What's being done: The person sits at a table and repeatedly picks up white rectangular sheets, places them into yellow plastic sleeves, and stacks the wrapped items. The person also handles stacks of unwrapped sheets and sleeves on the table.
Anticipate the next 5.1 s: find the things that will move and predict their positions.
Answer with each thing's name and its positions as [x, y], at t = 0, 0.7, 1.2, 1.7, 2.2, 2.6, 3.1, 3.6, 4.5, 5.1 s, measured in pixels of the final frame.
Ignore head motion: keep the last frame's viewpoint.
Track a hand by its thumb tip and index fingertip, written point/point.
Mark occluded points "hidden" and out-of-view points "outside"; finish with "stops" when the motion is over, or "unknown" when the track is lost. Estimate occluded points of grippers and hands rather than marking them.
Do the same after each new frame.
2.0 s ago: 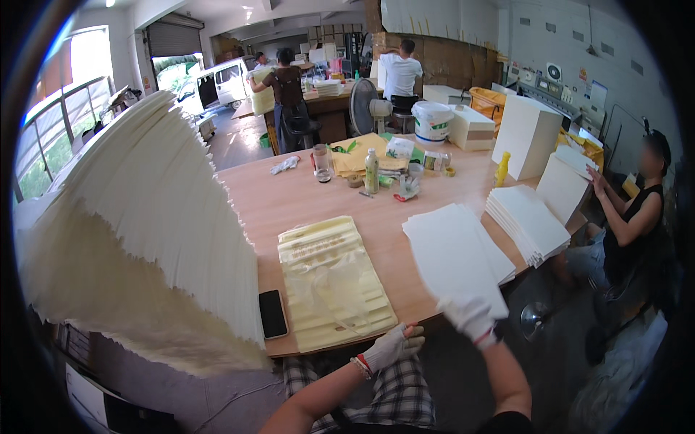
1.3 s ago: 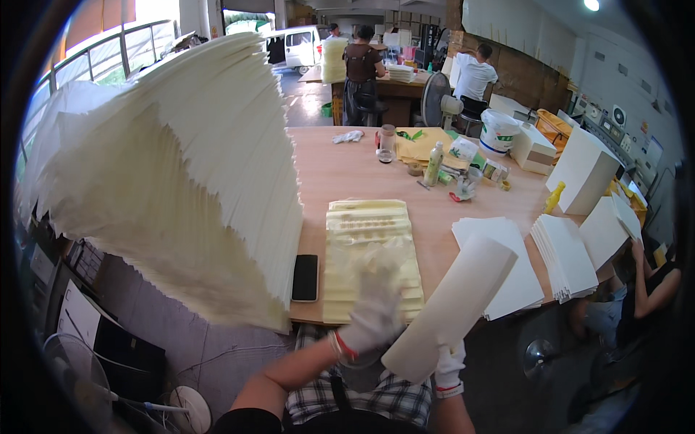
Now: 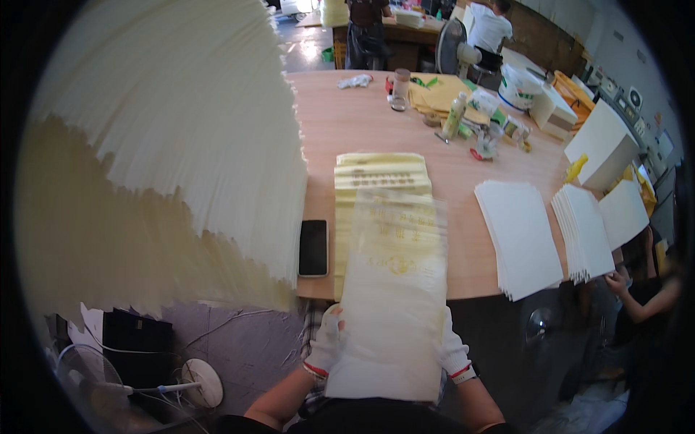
white rectangular sheet: [389, 323] [397, 292] [426, 225] hidden hidden hidden hidden hidden hidden hidden
translucent yellow plastic sleeve: [393, 284] [401, 311] [435, 250] [66, 66] hidden hidden hidden hidden hidden hidden
white rectangular sheet: [521, 235] [521, 235] [521, 235] [521, 235] [521, 235] [521, 235] [521, 235] [521, 235] [525, 235] [471, 292]
translucent yellow plastic sleeve: [380, 184] [380, 184] [380, 184] [380, 184] [380, 184] [388, 223] [389, 222] [395, 213] [389, 227] [389, 227]
left hand: [343, 326]/[341, 312] [333, 371]/[336, 372] [398, 427]/outside unknown
right hand: [431, 337]/[444, 311] [441, 382]/[443, 366] [431, 291]/[421, 271] unknown

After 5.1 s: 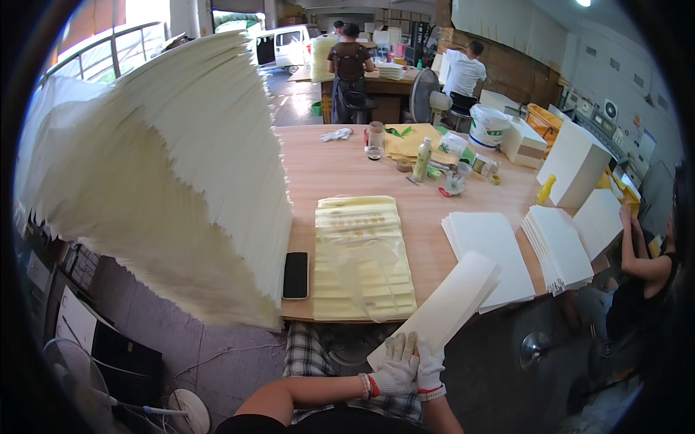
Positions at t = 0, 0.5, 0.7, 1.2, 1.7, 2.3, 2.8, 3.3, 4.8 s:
white rectangular sheet: [440, 309] [387, 298] [384, 302] [373, 328] [364, 344] [337, 315] [337, 318] [342, 315] [245, 98]
translucent yellow plastic sleeve: [363, 258] [364, 260] [377, 269] [378, 281] [366, 334] [336, 310] [339, 315] [344, 318] [239, 103]
left hand: [416, 374]/[417, 344] [405, 311]/[406, 297] [411, 323]/[415, 301] [333, 315]/[333, 302] [314, 384]/[311, 377] [297, 376]/[291, 375] [302, 375]/[297, 369] [313, 367]/[305, 364] unknown
right hand: [420, 341]/[428, 332] [411, 344]/[415, 333] [421, 324]/[433, 314] [419, 324]/[430, 297] [400, 392]/[410, 366] [409, 306]/[405, 300] [375, 244]/[374, 256] [373, 355]/[371, 332] [359, 150]/[349, 120]

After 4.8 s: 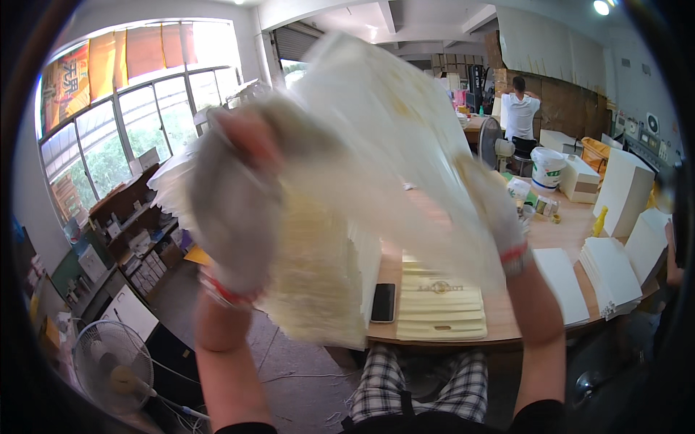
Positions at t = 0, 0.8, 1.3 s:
left hand: [256, 153]/[269, 146] [421, 343]/[420, 337] [446, 327]/[442, 325]
right hand: [465, 187]/[457, 166] [470, 277]/[456, 272] [465, 356]/[457, 354]

